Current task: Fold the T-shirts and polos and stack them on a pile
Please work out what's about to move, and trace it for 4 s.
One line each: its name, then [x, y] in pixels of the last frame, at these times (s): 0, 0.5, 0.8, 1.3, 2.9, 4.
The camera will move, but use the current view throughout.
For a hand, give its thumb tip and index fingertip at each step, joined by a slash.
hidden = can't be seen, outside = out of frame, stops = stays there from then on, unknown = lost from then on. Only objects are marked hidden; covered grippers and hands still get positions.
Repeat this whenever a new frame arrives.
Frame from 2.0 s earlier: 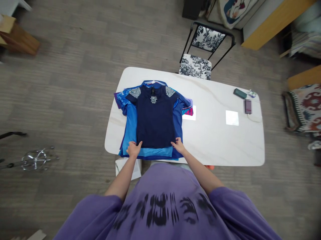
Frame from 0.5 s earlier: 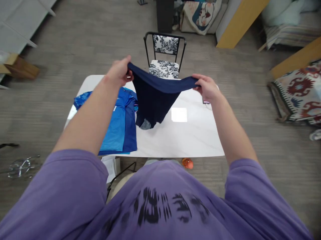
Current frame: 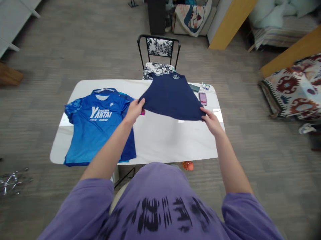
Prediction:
navy T-shirt with gray patterned shoulders: [171, 97] [168, 133] [168, 133] [168, 133] [169, 130] [173, 131]
left hand: [144, 99]/[145, 104] [150, 152]/[145, 155] [155, 127]/[155, 124] [164, 110]/[159, 104] [149, 111]/[147, 109] [172, 112]/[172, 111]
right hand: [198, 120]/[197, 113] [182, 153]/[181, 149] [182, 128]/[183, 124] [177, 113]/[182, 106] [144, 154]/[146, 154] [172, 156]/[172, 154]

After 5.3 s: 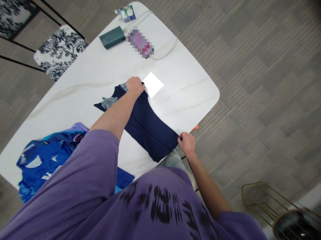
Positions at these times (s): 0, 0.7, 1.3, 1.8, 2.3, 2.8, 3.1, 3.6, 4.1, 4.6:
navy T-shirt with gray patterned shoulders: [145, 125] [136, 126] [138, 127] [138, 127] [138, 131] [137, 131] [138, 131] [139, 131] [141, 145] [128, 133]
left hand: [149, 85]/[141, 82] [106, 109]/[102, 109] [135, 116]/[127, 104] [144, 158]/[146, 150] [160, 176]/[161, 172] [156, 174]/[157, 174] [156, 175]/[156, 172] [155, 173]/[159, 170] [155, 189]/[158, 188] [99, 149]/[101, 145]
right hand: [180, 138]/[180, 137] [161, 162]/[159, 160] [149, 151]/[148, 140] [165, 157]/[158, 151] [175, 157]/[171, 159] unknown

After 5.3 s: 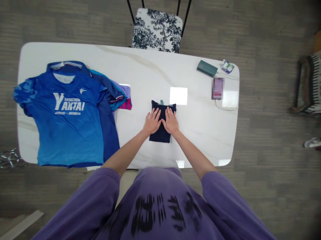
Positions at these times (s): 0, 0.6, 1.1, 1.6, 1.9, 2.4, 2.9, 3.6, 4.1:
navy T-shirt with gray patterned shoulders: [162, 124] [178, 126] [217, 135] [217, 137] [218, 133] stops
blue Yantai Marathon T-shirt: [69, 118] [69, 118] [69, 118] [69, 118] [69, 118] [66, 124] [59, 126] [132, 125] [162, 123]
left hand: [159, 121]/[160, 110] [125, 174]/[122, 160] [132, 180]/[136, 164] [121, 168]/[123, 162] [95, 163]/[94, 161] [90, 164]/[94, 163] [87, 168]/[90, 168] [158, 167]/[160, 168] [177, 138]/[179, 136]
right hand: [162, 119]/[165, 109] [172, 127]/[175, 117] [213, 135]/[216, 128] [210, 136]/[215, 128] [159, 151]/[161, 149] [84, 94]/[91, 89] [86, 87]/[91, 87] [172, 94]/[171, 92] [193, 104]/[194, 96]

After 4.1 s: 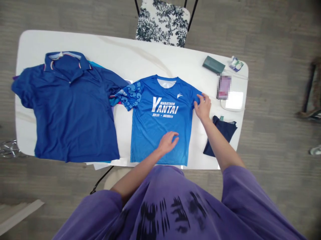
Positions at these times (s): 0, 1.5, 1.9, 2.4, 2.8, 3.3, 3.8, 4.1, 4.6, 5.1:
blue Yantai Marathon T-shirt: [162, 121] [163, 112] [163, 127] [163, 127] [163, 127] [163, 127] [159, 121] [159, 119] [163, 120] [163, 120]
left hand: [177, 138]/[180, 136] [166, 128]/[165, 115] [169, 129]/[168, 116] [163, 141]/[160, 129] [156, 156]/[149, 140] [156, 106]/[145, 91] [164, 124]/[164, 113] [164, 124]/[163, 112] [165, 124]/[163, 113] [166, 127]/[165, 116]
right hand: [196, 103]/[198, 95] [203, 86]/[206, 88] [174, 109]/[178, 99] [174, 147]/[184, 138] [177, 156]/[183, 143] [190, 105]/[197, 97] [202, 98]/[204, 101] [205, 95]/[206, 96] [203, 98]/[206, 95] [191, 113]/[197, 101]

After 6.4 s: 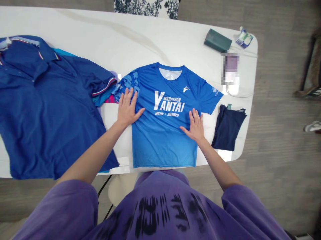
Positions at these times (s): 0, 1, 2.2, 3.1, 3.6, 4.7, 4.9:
blue Yantai Marathon T-shirt: [167, 117] [167, 117] [158, 132] [164, 131] [184, 129] [192, 133] [192, 135]
left hand: [146, 110]/[138, 93] [146, 166]/[148, 158] unknown
right hand: [181, 125]/[189, 111] [183, 167]/[181, 157] [131, 175]/[132, 176] [138, 181]/[134, 178] [172, 178]/[170, 171] [203, 169]/[203, 166] [203, 168]/[202, 166]

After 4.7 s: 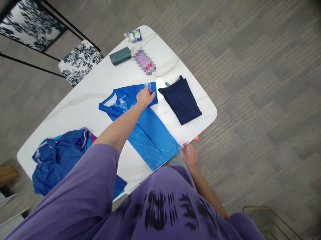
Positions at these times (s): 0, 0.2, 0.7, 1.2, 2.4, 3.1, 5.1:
blue Yantai Marathon T-shirt: [148, 128] [149, 129] [145, 129] [132, 130] [131, 141] [128, 154] [117, 128]
left hand: [154, 93]/[152, 92] [161, 90]/[156, 88] [145, 83]/[143, 87] [106, 114]/[107, 113] [149, 185]/[151, 175] [148, 188]/[151, 188] unknown
right hand: [181, 148]/[183, 145] [182, 147]/[183, 146] [178, 152]/[178, 150] [158, 167]/[156, 164] [166, 168]/[163, 166] [165, 175]/[163, 177] [118, 116]/[119, 113]

